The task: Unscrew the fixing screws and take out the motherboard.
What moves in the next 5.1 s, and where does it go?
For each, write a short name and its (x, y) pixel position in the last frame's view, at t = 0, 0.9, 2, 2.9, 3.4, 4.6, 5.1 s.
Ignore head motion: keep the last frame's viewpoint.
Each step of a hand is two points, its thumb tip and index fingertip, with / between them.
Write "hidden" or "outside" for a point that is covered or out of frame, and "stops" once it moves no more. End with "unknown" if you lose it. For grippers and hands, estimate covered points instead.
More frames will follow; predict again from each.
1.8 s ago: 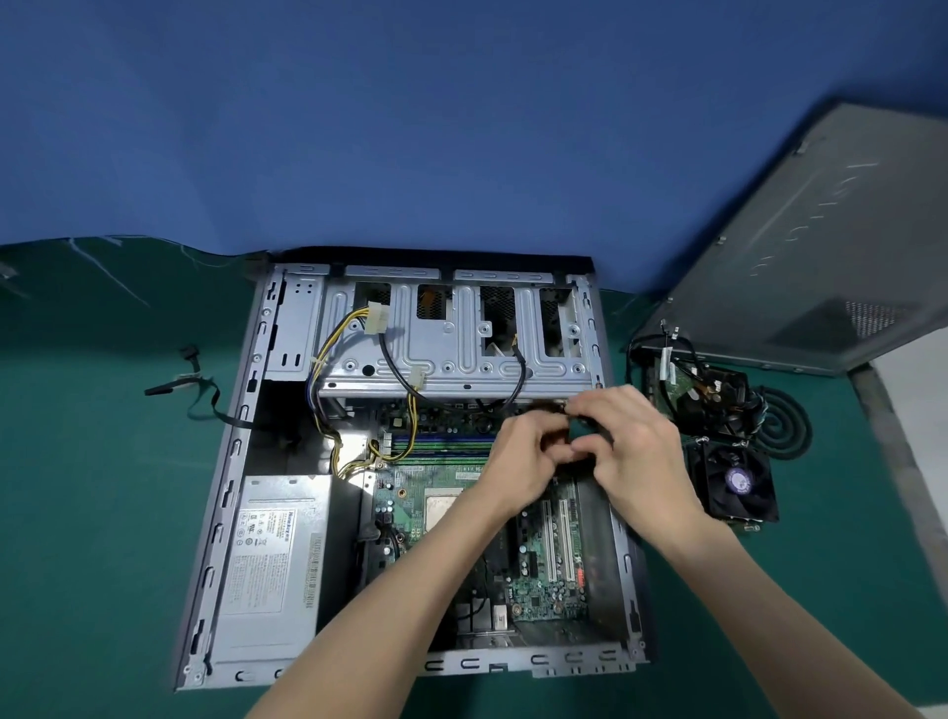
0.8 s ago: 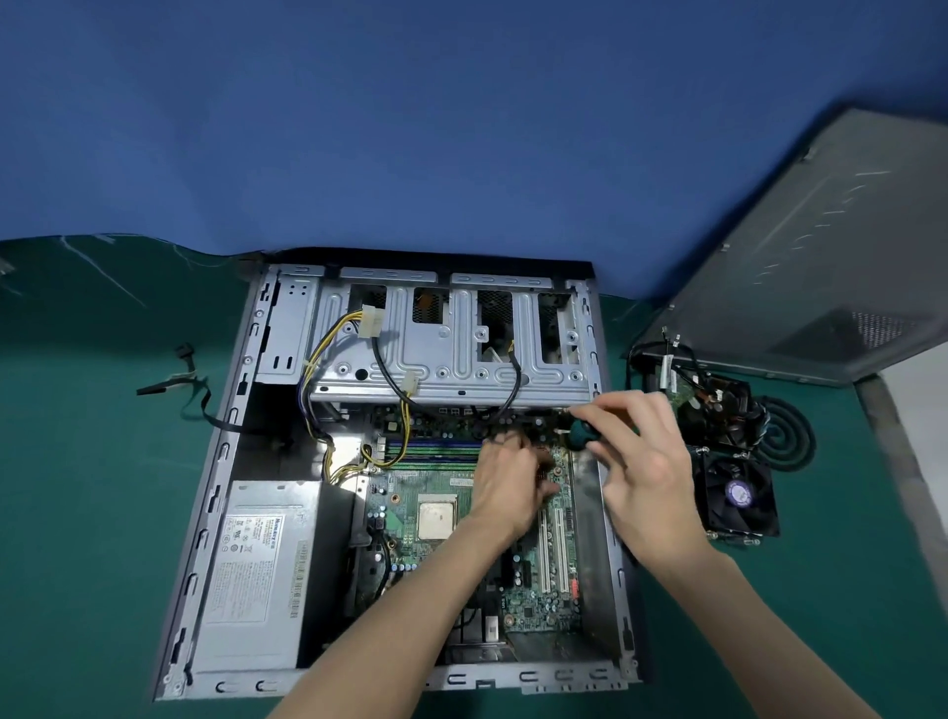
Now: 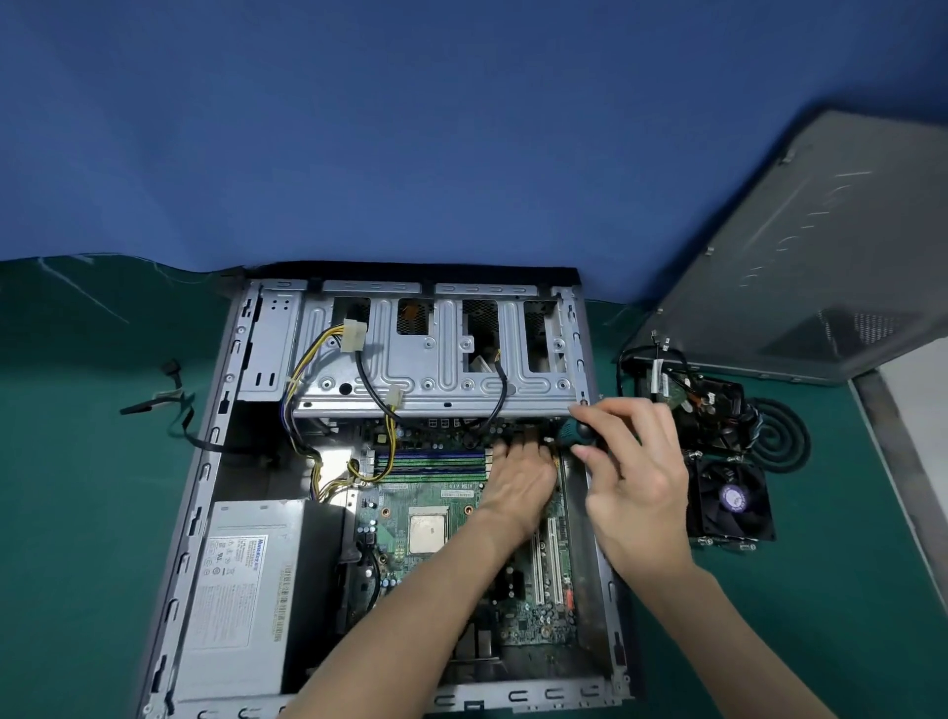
teal-handled screwdriver: (578, 434) (589, 449) (605, 431) (552, 515) (547, 518) (561, 450) (561, 443)
left hand: (524, 488)/(536, 448) (545, 477)/(555, 449) (546, 479)/(554, 453) (541, 510)/(550, 453) (518, 520)/(549, 470) (563, 468)/(580, 443) (566, 460)/(571, 453)
right hand: (601, 443)/(586, 409) (583, 453)/(604, 429) (602, 432)/(627, 416) (541, 529)/(559, 520) (547, 538)/(554, 527) (588, 458)/(556, 447) (592, 450)/(551, 431)

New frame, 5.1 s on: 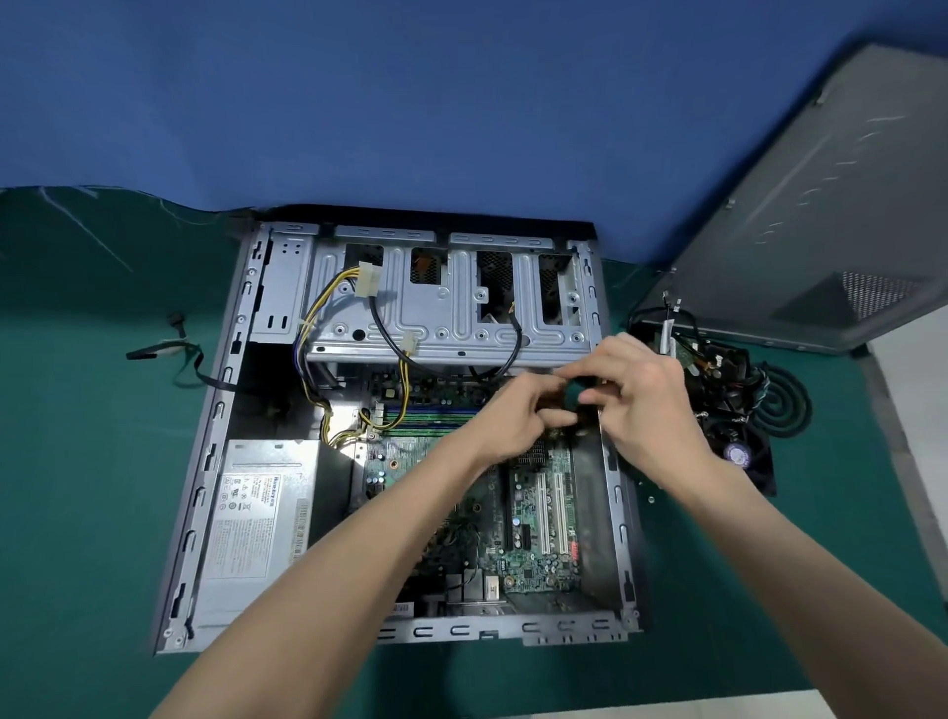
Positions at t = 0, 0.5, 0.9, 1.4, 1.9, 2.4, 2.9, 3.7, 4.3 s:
left hand: (578, 412)/(583, 405) (574, 412)/(576, 403) (571, 413)/(568, 404) (577, 420)/(565, 405) (574, 417)/(568, 403) (562, 444)/(551, 413) (540, 436)/(553, 406) (558, 426)/(560, 394) (545, 439)/(541, 410)
right hand: (606, 400)/(566, 381) (588, 392)/(565, 374) (591, 396)/(562, 372) (576, 397)/(563, 370) (577, 402)/(556, 371) (603, 371)/(584, 357) (597, 370)/(580, 351) (601, 380)/(578, 356) (613, 391)/(601, 372)

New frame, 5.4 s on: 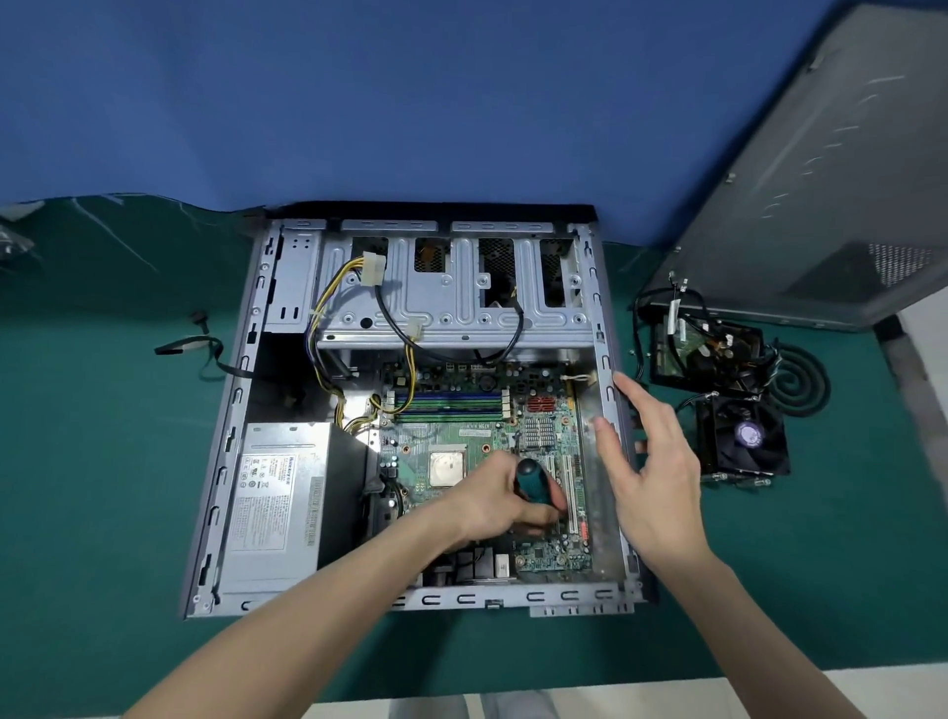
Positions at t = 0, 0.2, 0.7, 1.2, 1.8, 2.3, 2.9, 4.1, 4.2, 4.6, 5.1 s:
teal-handled screwdriver: (533, 485) (533, 488) (534, 495) (582, 522) (588, 516) (581, 528) (584, 514) (582, 517) (586, 522) (583, 511) (581, 511)
left hand: (552, 514)/(559, 509) (550, 520)/(558, 517) (551, 528)/(562, 522) (577, 553)/(572, 551) (576, 534)/(596, 521) (588, 560)/(583, 531) (600, 557)/(583, 517) (595, 554)/(582, 518) (591, 557)/(592, 518) (591, 541)/(593, 512) (581, 544)/(590, 521)
right hand: (602, 420)/(612, 373) (603, 420)/(614, 372) (603, 421)/(615, 372) (571, 509)/(595, 504) (596, 531)/(587, 512) (593, 531)/(582, 521) (585, 515)/(580, 498) (578, 513)/(569, 492) (595, 511)/(567, 486) (582, 516)/(571, 490) (592, 504)/(570, 478)

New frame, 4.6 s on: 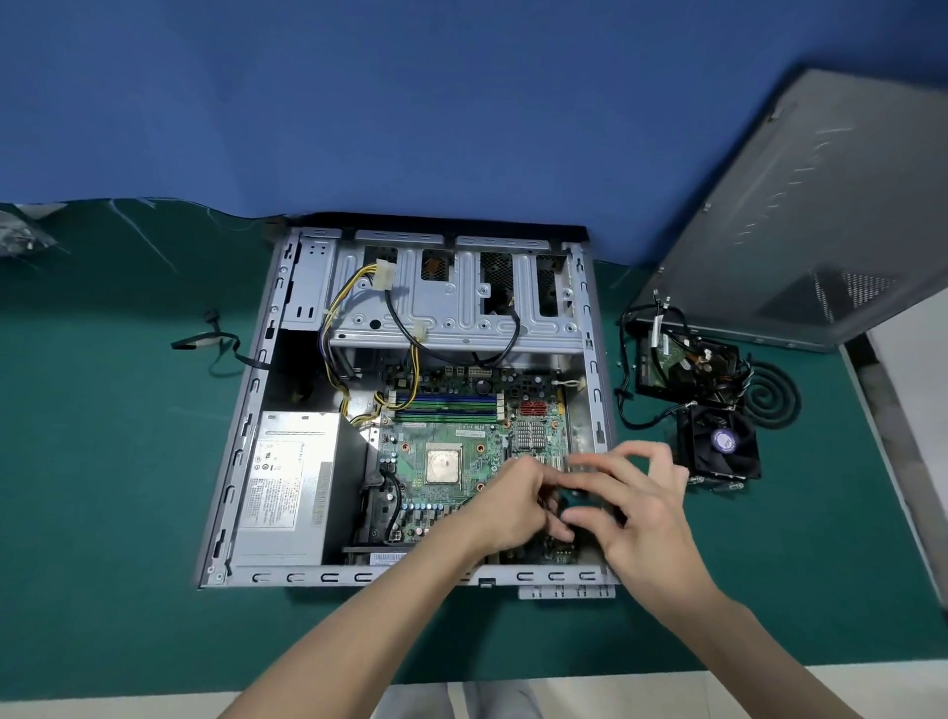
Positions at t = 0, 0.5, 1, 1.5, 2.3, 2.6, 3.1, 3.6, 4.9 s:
teal-handled screwdriver: (570, 503) (568, 502) (571, 502) (580, 422) (590, 396) (733, 386) (706, 416) hidden (544, 528)
small silver screw: hidden hidden hidden hidden hidden (583, 424) (629, 409) hidden hidden
left hand: (577, 531)/(579, 505) (568, 535)/(576, 513) (563, 528)/(561, 504) (549, 532)/(535, 535) (555, 521)/(548, 530) (580, 429)/(581, 429) (613, 412)/(620, 416) (496, 473)/(494, 481) (452, 512)/(433, 526)
right hand: (569, 505)/(560, 481) (578, 495)/(559, 470) (567, 508)/(559, 481) (594, 414)/(599, 395) (603, 383)/(613, 368) (699, 322)/(704, 320) (642, 403)/(651, 406) (620, 496)/(625, 490) (523, 527)/(527, 523)

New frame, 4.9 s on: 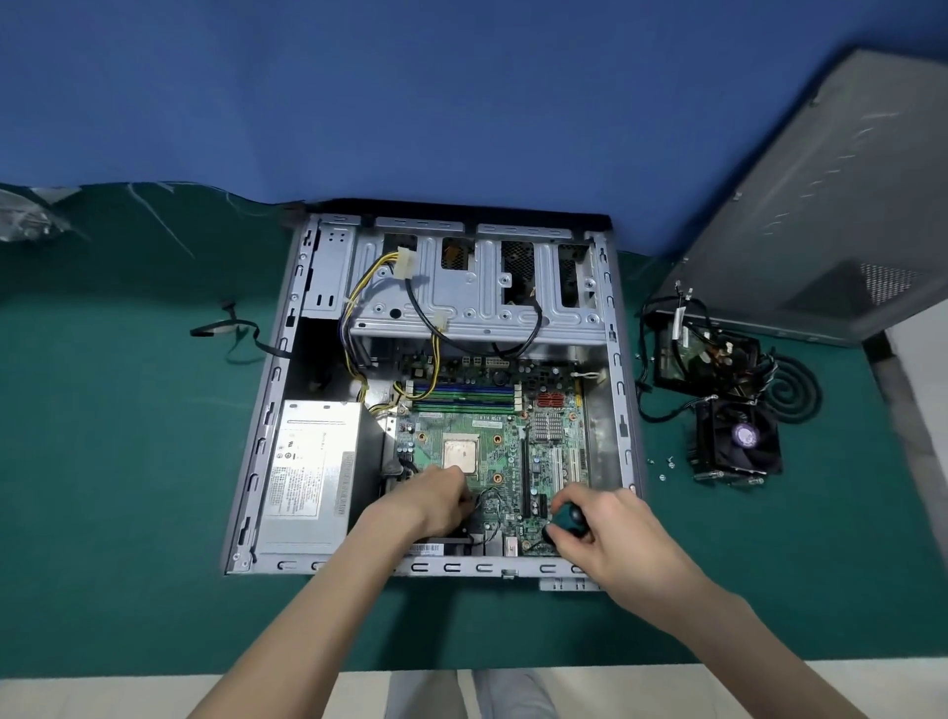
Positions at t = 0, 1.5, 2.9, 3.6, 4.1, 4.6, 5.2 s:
teal-handled screwdriver: (566, 520) (560, 519) (558, 503) (554, 498) stops
left hand: (470, 503)/(452, 516) (534, 531)/(569, 493) (541, 535)/(552, 515) (542, 519)/(539, 513) (545, 535)/(560, 509) (539, 517)/(544, 508) (541, 516)/(544, 507)
right hand: (545, 519)/(549, 516) (530, 532)/(534, 480) (563, 511)/(541, 472) (548, 508)/(537, 464) (556, 505)/(538, 470) (546, 503)/(534, 467) (558, 500)/(539, 465)

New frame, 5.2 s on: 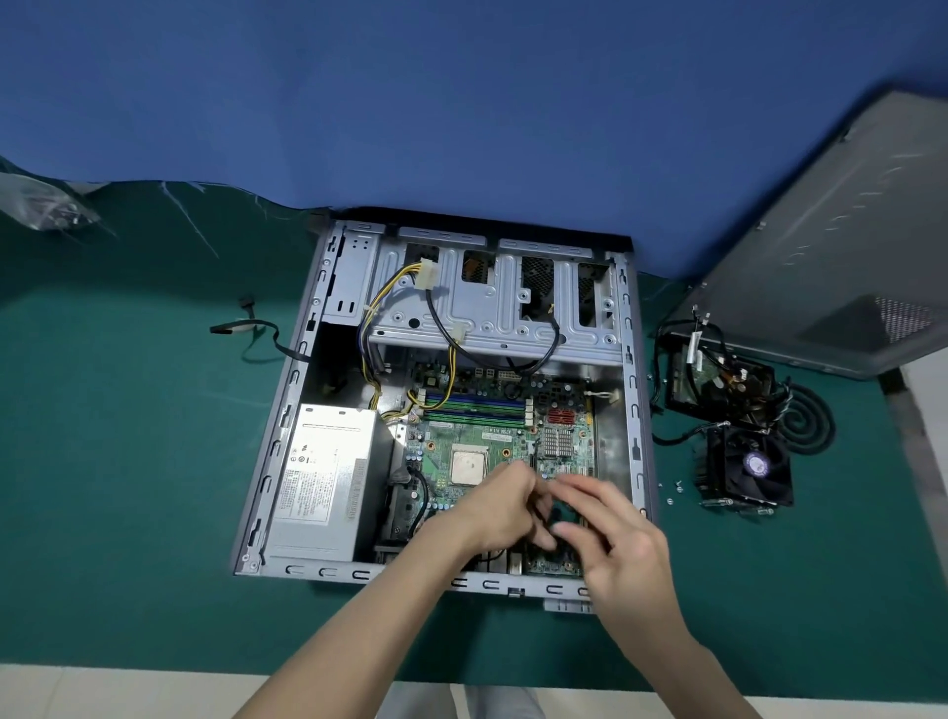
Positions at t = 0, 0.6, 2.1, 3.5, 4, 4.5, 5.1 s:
teal-handled screwdriver: (561, 514) (526, 468) (468, 432) (550, 427) (624, 388) (670, 369) (744, 404)
left hand: (548, 535)/(551, 526) (541, 481)/(538, 461) (481, 435)/(471, 424) (546, 462)/(533, 439) (544, 523)/(567, 519) (551, 527)/(556, 517) (678, 409)/(687, 408)
right hand: (567, 520)/(550, 484) (566, 508)/(548, 496) (531, 529)/(525, 544) (533, 416)/(538, 441) (601, 377)/(609, 405) (692, 342)/(658, 371) (693, 395)/(703, 399)

